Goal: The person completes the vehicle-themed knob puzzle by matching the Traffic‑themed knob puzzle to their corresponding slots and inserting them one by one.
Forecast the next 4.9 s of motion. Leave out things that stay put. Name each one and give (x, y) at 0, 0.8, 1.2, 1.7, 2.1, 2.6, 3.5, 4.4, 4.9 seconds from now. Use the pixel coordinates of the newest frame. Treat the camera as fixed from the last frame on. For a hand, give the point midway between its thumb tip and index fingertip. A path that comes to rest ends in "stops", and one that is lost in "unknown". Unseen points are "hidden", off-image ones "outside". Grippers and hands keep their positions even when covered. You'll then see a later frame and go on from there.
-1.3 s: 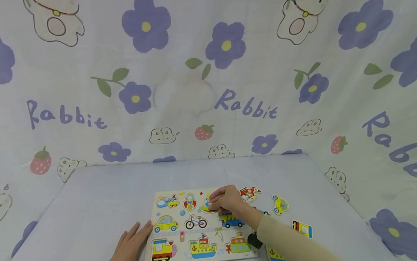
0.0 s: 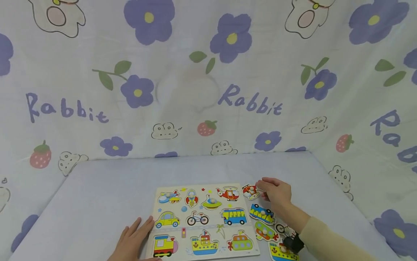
red helicopter puzzle piece: (251, 191) (251, 192) (251, 191) (250, 191) (250, 191) (251, 190) (250, 189) (240, 184) (229, 192)
right hand: (259, 174) (256, 181) (253, 180) (252, 179) (251, 180) (252, 179) (249, 179) (241, 175) (231, 181)

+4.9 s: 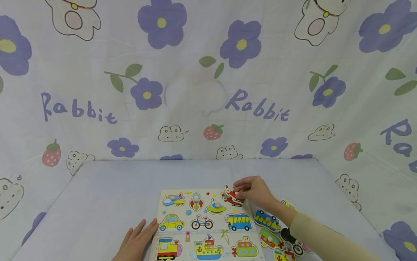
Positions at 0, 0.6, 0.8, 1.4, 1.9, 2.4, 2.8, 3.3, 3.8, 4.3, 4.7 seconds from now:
right hand: (236, 185) (233, 190) (232, 190) (233, 190) (233, 190) (233, 189) (233, 189) (233, 189) (234, 188) (259, 181) (284, 185)

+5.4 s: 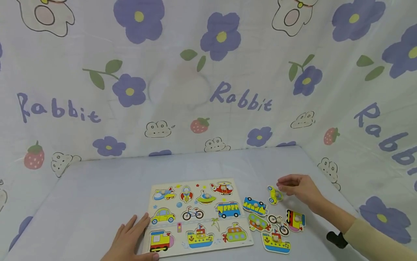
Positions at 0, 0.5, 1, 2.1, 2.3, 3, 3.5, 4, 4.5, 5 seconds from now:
yellow car puzzle piece: (275, 195) (275, 195) (274, 195) (273, 195) (273, 195) (270, 193) (266, 189) (256, 185) (242, 183) (222, 189)
right hand: (275, 179) (275, 182) (274, 184) (273, 186) (273, 186) (270, 183) (265, 179) (256, 176) (243, 175) (226, 179)

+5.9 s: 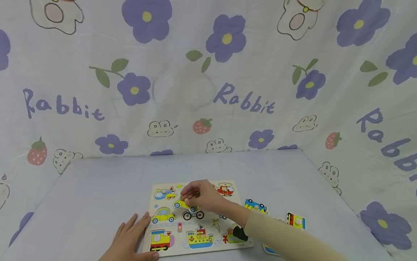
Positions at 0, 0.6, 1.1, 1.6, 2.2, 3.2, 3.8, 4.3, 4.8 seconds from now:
yellow car puzzle piece: (186, 204) (167, 215) stops
right hand: (189, 193) (173, 203) (171, 203) (170, 202) (169, 203) (179, 196) (232, 175) (259, 183) (273, 203)

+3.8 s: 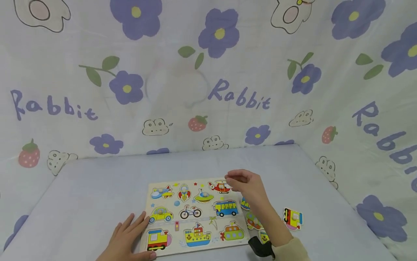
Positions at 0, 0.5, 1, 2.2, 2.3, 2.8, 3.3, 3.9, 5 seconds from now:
bicycle puzzle piece: (276, 223) (276, 223) (276, 223) (276, 223) (276, 223) (276, 223) (276, 223) (277, 219) (256, 193)
right hand: (229, 172) (255, 180) (270, 199) (271, 207) (271, 208) (271, 209) (271, 209) (271, 204) (252, 183)

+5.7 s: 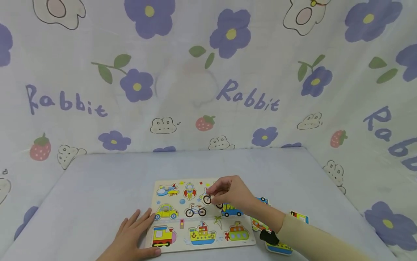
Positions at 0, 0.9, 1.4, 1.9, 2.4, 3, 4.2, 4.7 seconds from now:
bicycle puzzle piece: (214, 201) (196, 210) stops
right hand: (213, 190) (196, 201) (197, 201) (196, 201) (196, 201) (196, 201) (196, 201) (236, 194)

